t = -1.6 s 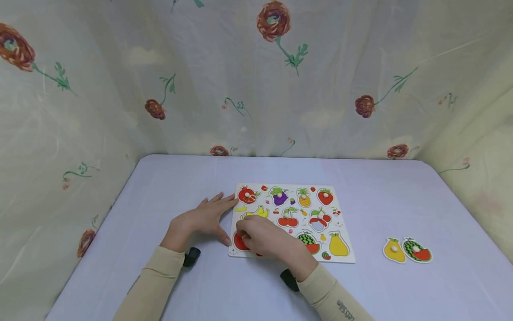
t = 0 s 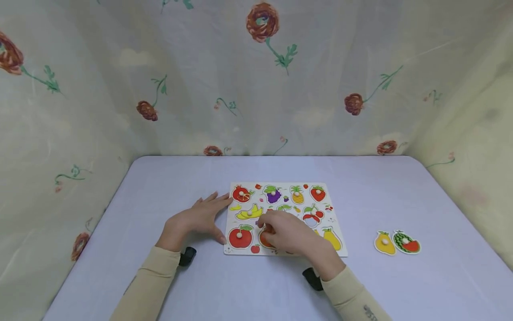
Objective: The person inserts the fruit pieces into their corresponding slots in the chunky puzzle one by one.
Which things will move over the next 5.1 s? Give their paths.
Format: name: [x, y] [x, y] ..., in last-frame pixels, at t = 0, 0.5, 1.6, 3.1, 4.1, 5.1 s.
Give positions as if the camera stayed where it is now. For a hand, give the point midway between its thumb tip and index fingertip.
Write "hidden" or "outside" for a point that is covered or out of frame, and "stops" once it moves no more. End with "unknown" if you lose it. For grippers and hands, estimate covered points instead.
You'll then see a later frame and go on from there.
right hand: [270, 227] [279, 229] [299, 229] [334, 230] [370, 231] [384, 237]

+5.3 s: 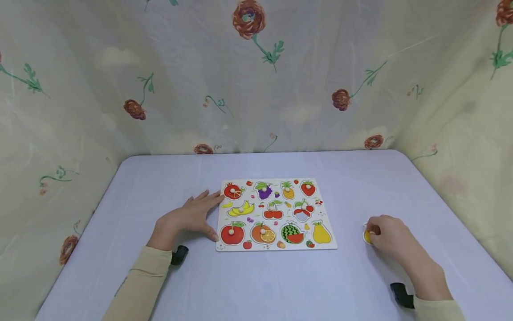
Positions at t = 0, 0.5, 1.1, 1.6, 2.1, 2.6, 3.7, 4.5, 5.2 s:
yellow pear puzzle piece: [370, 235] [366, 234] [357, 232] [346, 231] [339, 232] [331, 232] [320, 233] stops
right hand: [371, 230] [368, 230] [359, 229] [347, 227] [340, 228] [333, 227] [323, 228] [328, 227] [347, 225]

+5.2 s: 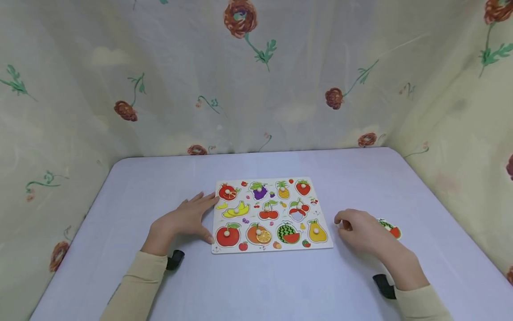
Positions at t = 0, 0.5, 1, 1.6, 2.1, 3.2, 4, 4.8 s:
watermelon puzzle piece: [390, 229] hidden hidden [386, 229] [383, 230] [366, 227] [349, 228] [333, 230]
right hand: [342, 223] [360, 222] [372, 220] [384, 224] [384, 226] [368, 224] [351, 224] [335, 224]

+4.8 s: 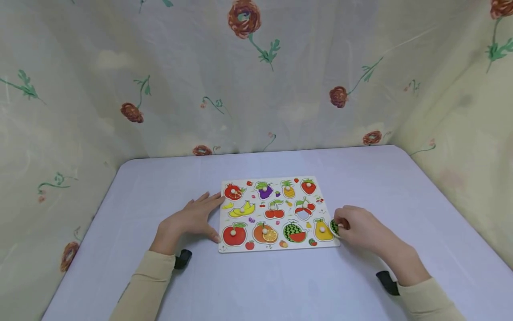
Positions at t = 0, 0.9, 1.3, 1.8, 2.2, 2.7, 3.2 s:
watermelon puzzle piece: [339, 228] [314, 230] [300, 232] [293, 232] stops
right hand: [342, 223] [321, 225] [307, 227] [301, 228] [298, 228] stops

